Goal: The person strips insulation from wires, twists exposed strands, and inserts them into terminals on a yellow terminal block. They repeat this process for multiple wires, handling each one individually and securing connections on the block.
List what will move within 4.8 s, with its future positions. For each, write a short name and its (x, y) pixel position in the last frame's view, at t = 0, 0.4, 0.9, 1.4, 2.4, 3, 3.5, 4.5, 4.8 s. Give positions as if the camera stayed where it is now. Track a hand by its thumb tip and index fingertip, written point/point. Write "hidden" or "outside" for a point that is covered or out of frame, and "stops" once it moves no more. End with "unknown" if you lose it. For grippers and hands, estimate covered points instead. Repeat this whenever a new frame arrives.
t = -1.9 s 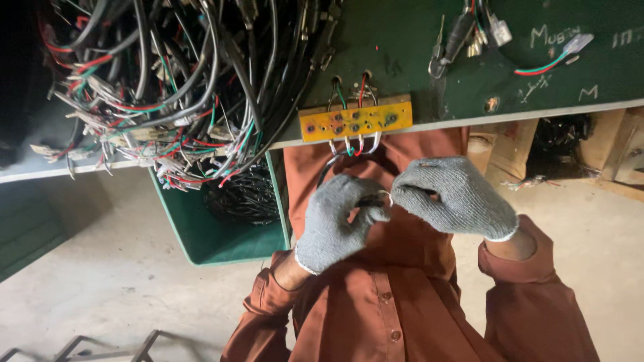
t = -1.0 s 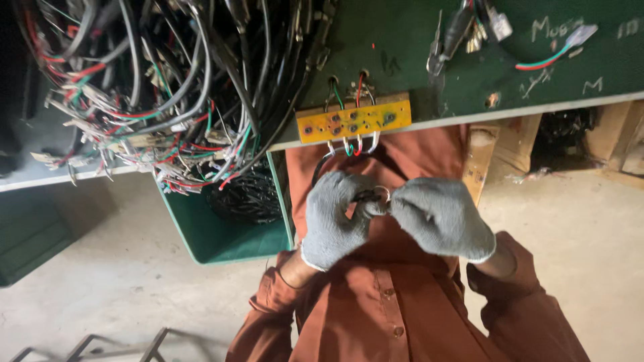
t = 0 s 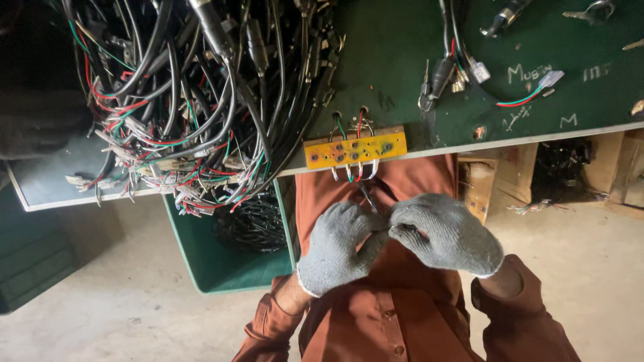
black key switch with cable and coloured wires: (374, 209) (378, 209) (366, 208) (365, 207) (356, 208) (362, 199) (366, 226) hidden hidden
black key switch with cable and white connectors: (460, 48) (460, 48) (460, 48) (460, 48) (460, 48) (460, 48) (460, 48) (477, 76) (531, 323)
left hand: (381, 238)/(384, 223) (377, 243)/(377, 235) (378, 239)/(374, 229) (369, 234)/(371, 231) (362, 247)/(362, 245) (386, 249)/(384, 243) (381, 253)/(382, 218) (327, 195)/(303, 175) (392, 235)/(382, 196)
right hand: (395, 233)/(398, 221) (408, 233)/(393, 224) (398, 229)/(393, 224) (389, 232)/(385, 220) (408, 198)/(411, 192) (475, 197)/(500, 182) (388, 253)/(378, 239) (495, 129)/(512, 124) (584, 232)/(627, 232)

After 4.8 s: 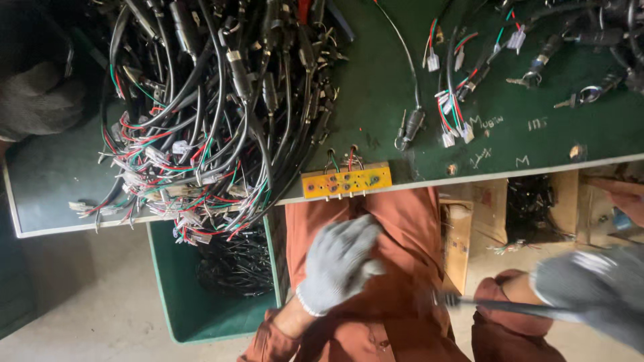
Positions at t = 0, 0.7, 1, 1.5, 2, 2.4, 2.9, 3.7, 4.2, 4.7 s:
black key switch with cable and white connectors: (508, 307) (406, 212) (391, 211) (360, 220) (359, 215) (362, 214) (360, 215) (361, 215) (365, 217) (350, 218)
left hand: (382, 266)/(371, 228) (377, 230)/(379, 216) (365, 222)/(366, 211) (352, 218)/(351, 218) (351, 211)/(350, 215) (354, 207)/(351, 216) (351, 209)/(346, 210) (352, 209)/(350, 208) (367, 222)/(360, 206) (342, 212)/(340, 213)
right hand: (551, 253)/(585, 251) (396, 222)/(396, 209) (384, 225)/(393, 201) (372, 214)/(367, 222) (366, 206)/(362, 213) (368, 208)/(364, 210) (367, 206)/(365, 210) (364, 203)/(363, 207) (366, 224)/(355, 210) (355, 216)/(353, 209)

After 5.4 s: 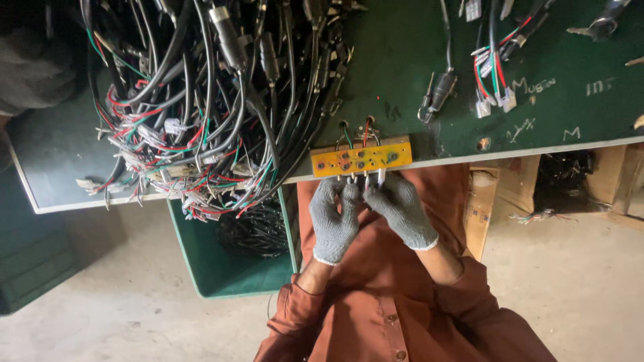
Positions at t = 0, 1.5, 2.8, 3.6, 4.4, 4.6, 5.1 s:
black key switch with cable and white connectors: (363, 197) (354, 200) (353, 242) (372, 201) (374, 207) (370, 210) (390, 201)
left hand: (352, 185)/(351, 186) (347, 179)/(342, 187) (350, 174)/(349, 182) (372, 209)/(384, 196) (375, 208)/(377, 203) (373, 215)/(379, 208) (374, 216)/(383, 186)
right hand: (367, 191)/(365, 184) (356, 187)/(357, 182) (402, 235)/(384, 228) (417, 200)/(403, 194) (394, 216)/(399, 208) (380, 222)/(388, 218) (419, 190)/(418, 207)

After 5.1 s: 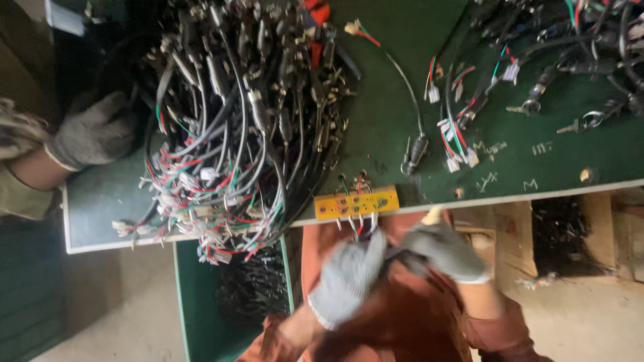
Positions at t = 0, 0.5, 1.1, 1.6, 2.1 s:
black key switch with cable and white connectors: (387, 253) (218, 101) hidden hidden hidden
black key switch with thin grey cable: (421, 125) (418, 121) (386, 262) (385, 242) (373, 244)
left hand: (373, 269)/(380, 237) (247, 134)/(232, 104) (378, 246)/(379, 230) (379, 249)/(377, 242) (366, 240)/(362, 244)
right hand: (414, 243)/(416, 261) (396, 165)/(421, 131) (369, 266)/(369, 252) (390, 246)/(388, 239) (382, 240)/(383, 246)

